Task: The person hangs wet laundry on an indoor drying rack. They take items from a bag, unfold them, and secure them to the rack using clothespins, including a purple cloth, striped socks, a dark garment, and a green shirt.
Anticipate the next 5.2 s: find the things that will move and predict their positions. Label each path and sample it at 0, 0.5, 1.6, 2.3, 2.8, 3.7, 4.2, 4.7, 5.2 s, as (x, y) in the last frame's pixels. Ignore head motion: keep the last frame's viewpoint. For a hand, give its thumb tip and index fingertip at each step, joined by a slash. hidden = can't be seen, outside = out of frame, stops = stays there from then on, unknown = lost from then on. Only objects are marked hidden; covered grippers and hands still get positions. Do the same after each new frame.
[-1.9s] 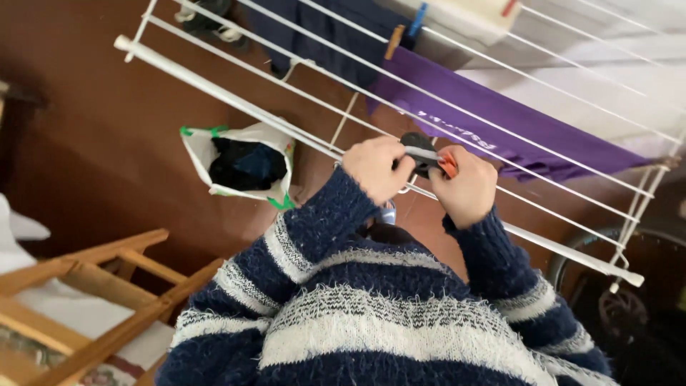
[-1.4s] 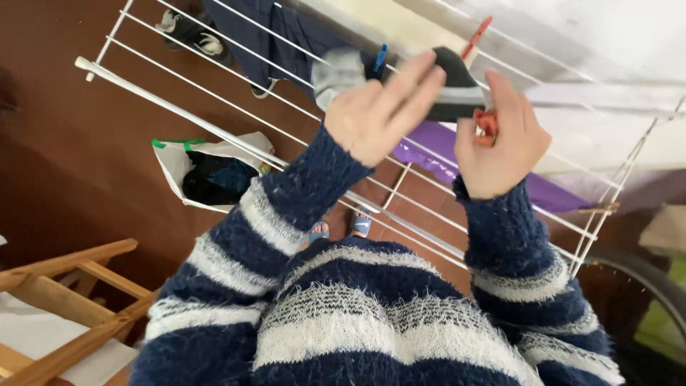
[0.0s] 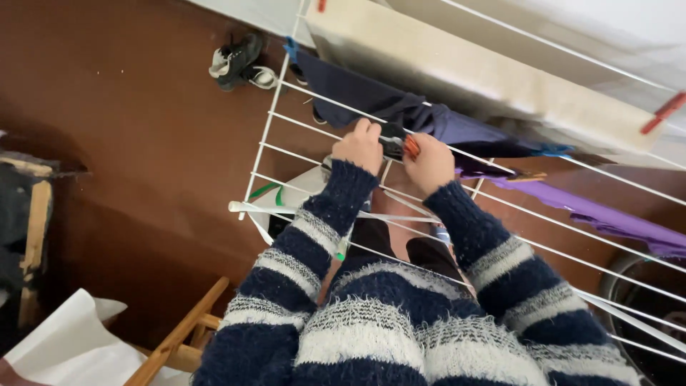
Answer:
gray and black striped sock: (392, 142) (320, 114) (313, 96) (315, 94) (311, 100) (302, 97) stops
gray and black striped sock: hidden hidden (258, 135) (258, 135) (258, 135) (258, 135) (309, 127) (347, 114) (384, 41)
red clothespin: (411, 146) (340, 113) (348, 84) (351, 71) (305, 78) (302, 87) stops
red clothespin: hidden hidden hidden (333, 80) (331, 82) (327, 86) (357, 98) (404, 110) (405, 28)
left hand: (375, 147)/(374, 137) (296, 105)/(299, 103) (301, 82)/(302, 81) (304, 85)/(298, 84) (302, 84)/(297, 83) (250, 106)/(241, 89) (318, 167)/(303, 111) (332, 98)/(333, 97) (363, 1)/outside
right hand: (407, 154)/(410, 147) (334, 121)/(342, 116) (330, 96)/(336, 96) (334, 60)/(326, 52) (307, 83)/(316, 73) (309, 96)/(310, 73) (306, 123)/(345, 130) (367, 113)/(389, 126) (418, 42)/(419, 47)

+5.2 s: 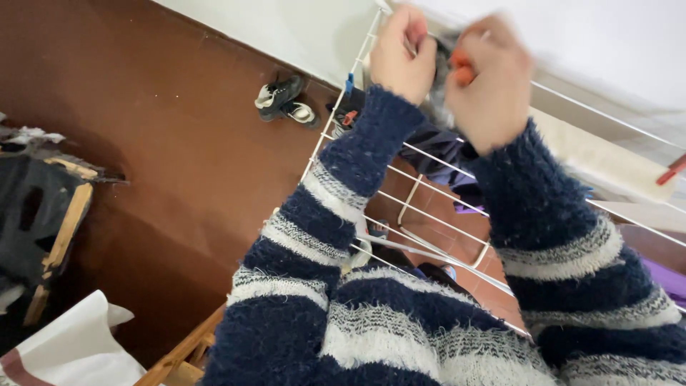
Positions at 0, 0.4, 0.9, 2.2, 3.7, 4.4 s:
gray and black striped sock: (442, 75) (413, 282) (414, 152) (391, 144) (394, 140) (391, 145)
red clothespin: (461, 66) (438, 286) (446, 163) (405, 140) (404, 115) (390, 126)
left hand: (425, 46)/(426, 36) (403, 294)/(399, 289) (397, 157)/(413, 130) (376, 123)/(381, 123) (383, 126)/(382, 129) (377, 130)/(378, 130)
right hand: (470, 78)/(472, 81) (443, 298)/(450, 297) (433, 170)/(424, 151) (401, 145)/(407, 143) (406, 115)/(413, 105) (386, 131)/(386, 123)

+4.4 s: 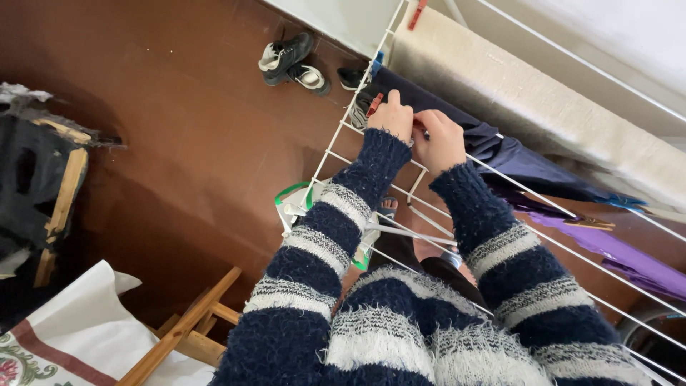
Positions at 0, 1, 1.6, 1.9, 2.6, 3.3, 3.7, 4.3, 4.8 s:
gray and black striped sock: (413, 137) (401, 129) stops
dark teal boxer briefs: hidden hidden hidden hidden (333, 225) (333, 225) (330, 225) (290, 294) (260, 342)
left hand: (400, 120)/(400, 120) (393, 125)/(389, 133) (376, 141)/(373, 147) (404, 213)/(398, 215) (408, 311)/(410, 316) (361, 296)/(353, 283) (358, 285)/(351, 274) (308, 272)/(323, 260) (295, 327)/(290, 320)
right hand: (412, 126)/(412, 118) (406, 129)/(410, 120) (424, 142)/(432, 120) (444, 219)/(444, 216) (417, 307)/(415, 307) (355, 229)/(349, 227) (348, 222)/(346, 222) (337, 285)/(337, 281) (287, 358)/(262, 339)

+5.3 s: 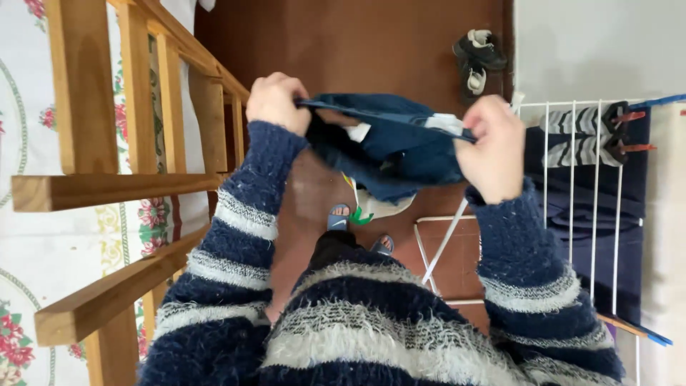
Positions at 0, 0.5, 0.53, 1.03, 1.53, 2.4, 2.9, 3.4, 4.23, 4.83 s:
dark teal boxer briefs: (388, 139) (410, 118) (411, 120) (410, 143) (412, 119) (377, 167) (386, 156) (361, 172) (356, 255) outside
left hand: (300, 111)/(306, 104) (319, 105)/(333, 76) (325, 114)/(344, 82) (314, 108)/(319, 106) (337, 106)/(326, 104) (350, 142)/(366, 150) (321, 114)/(328, 105) (295, 159)/(287, 150) outside outside
right hand: (457, 134)/(462, 128) (501, 110)/(507, 92) (499, 110)/(506, 91) (490, 153)/(480, 136) (492, 124)/(493, 109) (426, 214)/(418, 215) (404, 182)/(396, 153) (443, 205)/(441, 201) (521, 270)/(529, 255) (326, 373)/(323, 370)

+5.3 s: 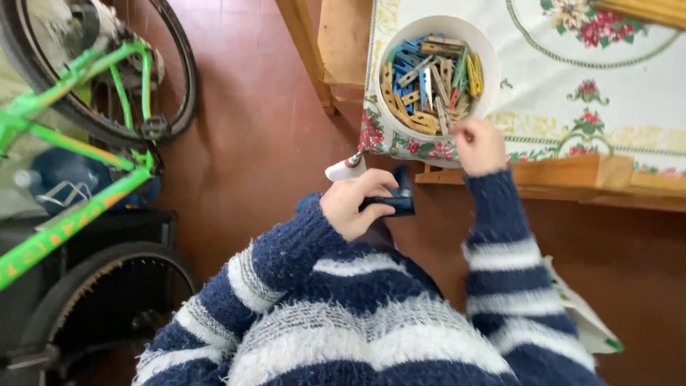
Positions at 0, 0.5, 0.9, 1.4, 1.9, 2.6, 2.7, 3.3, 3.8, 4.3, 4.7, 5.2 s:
dark teal boxer briefs: (391, 200) (369, 157) (398, 149) (456, 208) outside outside outside outside outside outside outside outside
blue clothespin: (427, 86) (442, 71) (399, 179) (498, 317) outside outside outside outside outside outside outside outside
left hand: (393, 208)/(394, 187) (374, 159)/(375, 137) (396, 138)/(412, 119) (460, 162)/(492, 158) (670, 355)/outside outside outside outside outside outside outside outside
right hand: (455, 133)/(450, 132) (433, 82)/(441, 79) (373, 184)/(376, 168) (494, 294)/(502, 286) outside outside outside outside outside outside outside outside

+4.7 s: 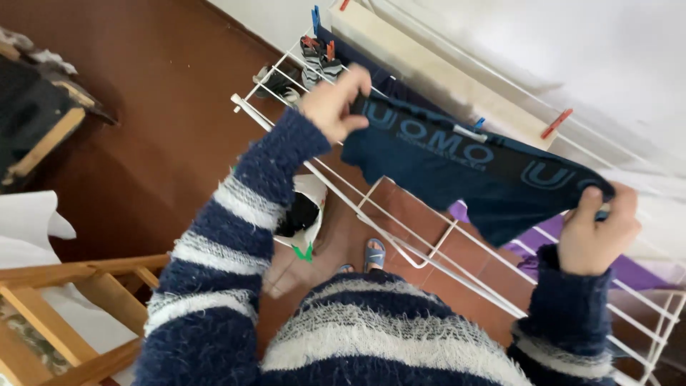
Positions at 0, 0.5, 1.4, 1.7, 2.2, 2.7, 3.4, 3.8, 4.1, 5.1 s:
dark teal boxer briefs: (466, 166) (434, 107) (403, 112) (386, 107) (390, 115) (397, 124) (399, 95) (404, 89) (419, 75) (389, 135)
blue clothespin: (602, 213) (516, 170) hidden hidden hidden hidden hidden hidden hidden hidden
left hand: (364, 124)/(367, 92) (364, 73)/(362, 55) (397, 122)/(409, 101) (383, 78)/(385, 73) (368, 86)/(364, 83) (370, 108)/(370, 104) (364, 63)/(364, 63) (365, 64)/(365, 64) (379, 47)/(374, 45) (375, 93)/(367, 95)
right hand: (593, 185)/(595, 189) (515, 153)/(513, 150) (417, 99)/(413, 92) (388, 135)/(403, 125) (423, 132)/(423, 123) (432, 146)/(422, 129) (437, 114)/(441, 106) (465, 108)/(465, 106) (488, 76)/(487, 78) (419, 148)/(427, 151)

